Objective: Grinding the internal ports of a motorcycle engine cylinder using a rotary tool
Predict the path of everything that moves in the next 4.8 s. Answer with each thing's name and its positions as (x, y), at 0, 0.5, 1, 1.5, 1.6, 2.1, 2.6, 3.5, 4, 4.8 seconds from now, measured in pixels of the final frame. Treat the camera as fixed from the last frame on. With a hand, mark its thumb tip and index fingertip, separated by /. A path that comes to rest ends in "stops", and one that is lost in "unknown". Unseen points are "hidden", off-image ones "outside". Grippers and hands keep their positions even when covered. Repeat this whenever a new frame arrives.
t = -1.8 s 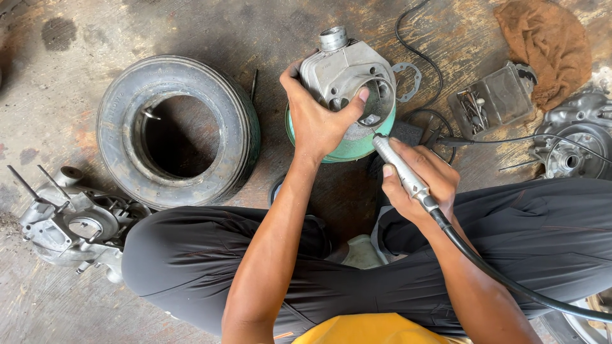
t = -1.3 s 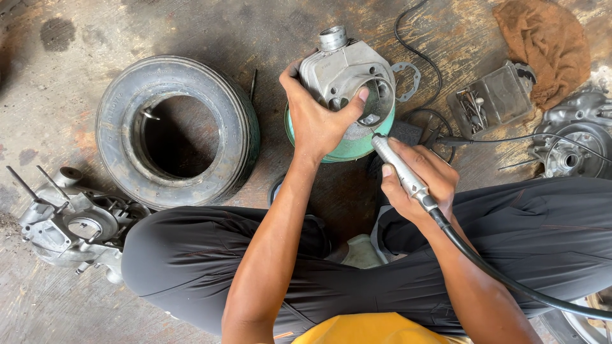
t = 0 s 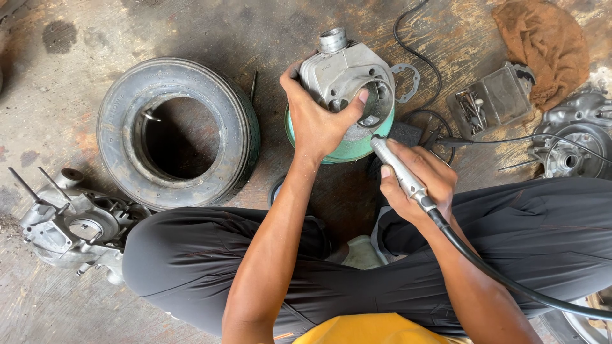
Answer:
silver engine cylinder: (347, 85) (349, 86) (346, 86) (346, 86) (347, 86) (347, 86) (346, 86) (347, 88) (349, 93) (355, 96)
silver rotary tool with black flexible shaft: (400, 171) (403, 173) (402, 169) (400, 169) (400, 169) (402, 170) (402, 169) (400, 170) (412, 173) (402, 175)
left hand: (361, 97)/(302, 65) (362, 96)/(303, 65) (360, 97)/(301, 65) (361, 97)/(302, 65) (360, 97)/(302, 65) (360, 98)/(302, 66) (361, 97)/(302, 65) (360, 98)/(302, 65) (353, 104)/(311, 56) (354, 107)/(324, 53)
right hand: (386, 168)/(393, 140) (390, 170)/(396, 141) (387, 167)/(392, 140) (386, 168)/(392, 141) (386, 169)/(392, 140) (387, 167)/(394, 140) (387, 166)/(394, 140) (384, 168)/(390, 140) (397, 174)/(399, 151) (386, 178)/(387, 151)

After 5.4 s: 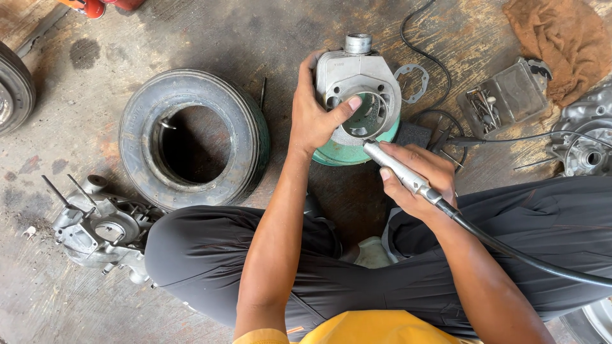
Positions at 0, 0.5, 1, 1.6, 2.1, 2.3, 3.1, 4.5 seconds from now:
silver engine cylinder: (357, 94) (357, 93) (358, 93) (361, 92) (359, 92) (357, 90) (337, 89) (337, 90)
silver rotary tool with black flexible shaft: (399, 169) (399, 170) (399, 170) (401, 170) (415, 176) (417, 174) (404, 163) (397, 162)
left hand: (356, 104)/(325, 53) (356, 105)/(325, 53) (357, 104)/(325, 52) (360, 103)/(326, 53) (357, 104)/(323, 54) (355, 103)/(319, 57) (345, 103)/(288, 83) (346, 104)/(289, 83)
right hand: (385, 172)/(384, 144) (384, 174)/(384, 145) (385, 173)/(384, 143) (386, 174)/(386, 143) (402, 176)/(405, 151) (399, 174)/(403, 149) (386, 155)/(388, 137) (383, 157)/(384, 133)

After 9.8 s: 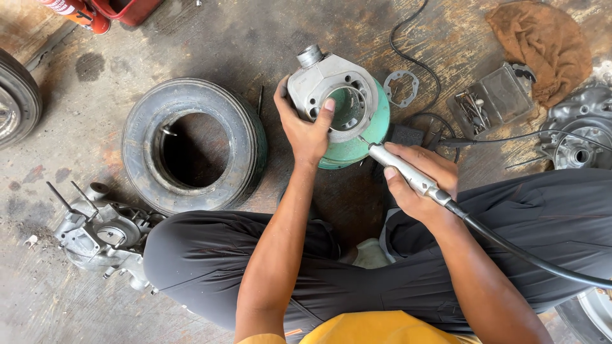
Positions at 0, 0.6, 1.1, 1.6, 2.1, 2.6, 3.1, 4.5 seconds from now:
silver engine cylinder: (333, 94) (341, 94) (345, 94) (346, 95) (346, 95) (345, 93) (346, 91) (343, 88)
silver rotary tool with black flexible shaft: (406, 171) (417, 177) (415, 176) (412, 177) (410, 177) (411, 174) (409, 174) (440, 161)
left hand: (335, 105)/(290, 79) (334, 104)/(306, 63) (337, 103)/(311, 61) (338, 105)/(313, 62) (338, 105)/(313, 62) (337, 100)/(310, 62) (338, 91)/(308, 63) (316, 115)/(289, 96)
right hand: (388, 163)/(386, 147) (398, 179)/(399, 153) (398, 180)/(397, 153) (394, 179)/(393, 154) (392, 179)/(391, 154) (393, 174)/(395, 150) (392, 174)/(394, 150) (424, 154)/(424, 137)

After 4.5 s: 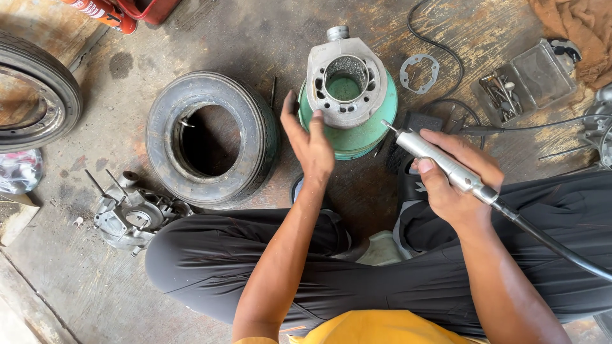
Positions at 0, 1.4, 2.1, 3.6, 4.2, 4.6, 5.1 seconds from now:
silver rotary tool with black flexible shaft: (441, 162) (433, 160) (430, 163) (401, 172) (394, 170) stops
left hand: (317, 111)/(291, 92) (312, 82)/(305, 65) (325, 83)/(307, 58) (341, 107)/(303, 64) stops
right hand: (422, 155)/(424, 135) (413, 159)/(422, 134) (408, 163)/(417, 136) (386, 172)/(389, 143) (382, 171)/(382, 142) stops

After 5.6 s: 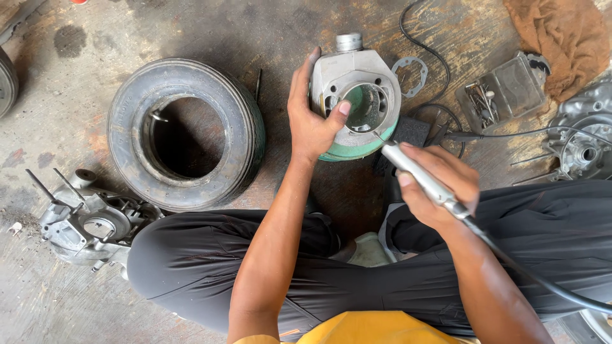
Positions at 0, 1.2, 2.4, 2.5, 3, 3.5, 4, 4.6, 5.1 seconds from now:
silver engine cylinder: (355, 93) (372, 94) (373, 100) (374, 99) stops
silver rotary tool with black flexible shaft: (421, 176) (428, 189) (403, 184) (405, 185) (398, 185) stops
left hand: (351, 104)/(318, 51) (370, 103)/(336, 69) (336, 82)/(333, 63) (339, 80)/(337, 61) (349, 84)/(346, 65) stops
right hand: (397, 174)/(406, 143) (402, 180)/(406, 161) (382, 179)/(384, 158) (382, 178)/(385, 156) (379, 182)/(383, 153) (378, 180)/(382, 155) stops

